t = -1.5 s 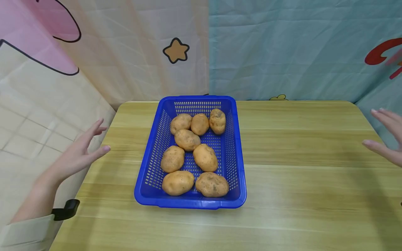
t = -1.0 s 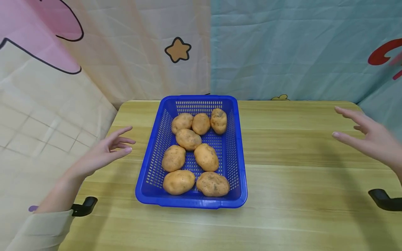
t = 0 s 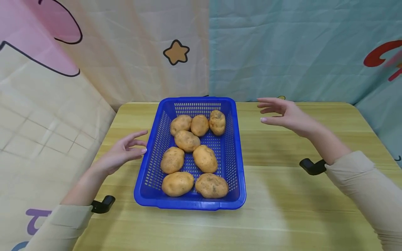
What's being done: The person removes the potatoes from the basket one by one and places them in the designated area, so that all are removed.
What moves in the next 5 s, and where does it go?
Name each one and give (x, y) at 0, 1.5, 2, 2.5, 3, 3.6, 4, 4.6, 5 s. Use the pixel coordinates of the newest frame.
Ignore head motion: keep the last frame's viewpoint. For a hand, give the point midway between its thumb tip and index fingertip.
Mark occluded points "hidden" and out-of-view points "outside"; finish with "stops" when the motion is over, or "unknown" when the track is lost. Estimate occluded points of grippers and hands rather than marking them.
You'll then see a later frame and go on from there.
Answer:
knobbly brown potato: (217, 123) (217, 123) (217, 123) (217, 123) (215, 124) (215, 123) (215, 121) (211, 117) (211, 114)
right hand: (259, 109) (206, 102) (207, 106) (207, 114) (211, 118) (211, 119) (210, 116) (207, 112) (206, 110)

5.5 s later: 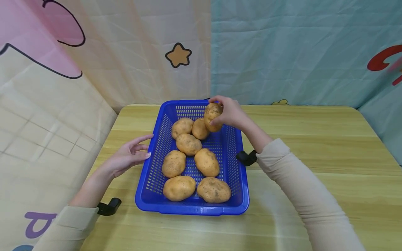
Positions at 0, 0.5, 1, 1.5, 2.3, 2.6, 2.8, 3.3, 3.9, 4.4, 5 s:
knobbly brown potato: (213, 117) (217, 117) (222, 116) (233, 117) (256, 123) (260, 126) (262, 127) (263, 130) (262, 128) (260, 124) (257, 119)
right hand: (208, 113) (212, 113) (219, 111) (233, 111) (258, 116) (262, 118) (264, 120) (266, 123) (266, 122) (265, 117) (263, 113)

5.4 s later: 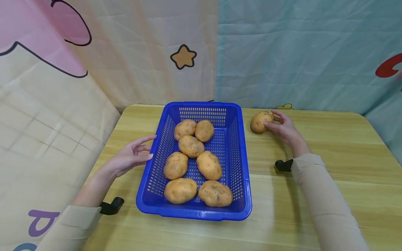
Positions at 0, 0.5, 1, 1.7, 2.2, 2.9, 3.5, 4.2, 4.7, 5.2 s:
right hand: (268, 116) (269, 116) (275, 117) (280, 114) (268, 121) (244, 118) (222, 106) (208, 107) (205, 114) (205, 119)

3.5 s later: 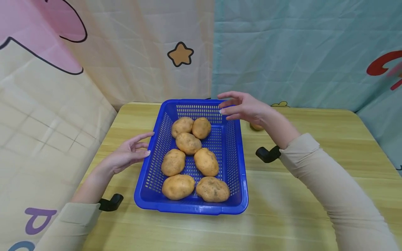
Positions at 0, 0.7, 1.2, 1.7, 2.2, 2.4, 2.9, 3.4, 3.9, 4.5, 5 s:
smooth oval potato: (201, 128) (201, 128) (201, 128) (201, 128) (201, 128) (201, 128) (201, 127) (201, 127) (200, 124) (196, 120) (196, 116)
right hand: (219, 103) (205, 105) (202, 112) (202, 117) (201, 120) (201, 121) (200, 121) (199, 119) (198, 116) (195, 112) (196, 107)

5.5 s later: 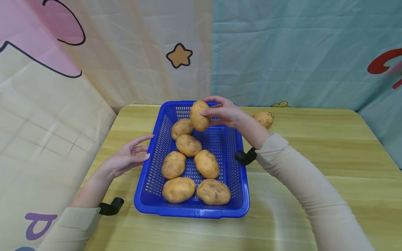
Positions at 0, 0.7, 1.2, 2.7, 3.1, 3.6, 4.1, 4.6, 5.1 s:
smooth oval potato: (200, 116) (211, 116) (221, 117) (259, 118) (270, 123) (282, 127) (288, 130) (287, 130) (283, 128)
right hand: (201, 106) (213, 106) (223, 108) (265, 109) (277, 114) (291, 119) (297, 122) (296, 124) (290, 121)

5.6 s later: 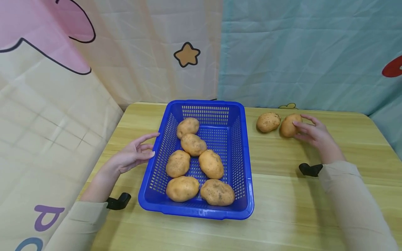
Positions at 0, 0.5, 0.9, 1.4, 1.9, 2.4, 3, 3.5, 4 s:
right hand: (297, 118) (297, 115) (297, 116) (299, 116) (305, 112) (296, 110) (272, 110) (251, 104) (230, 100)

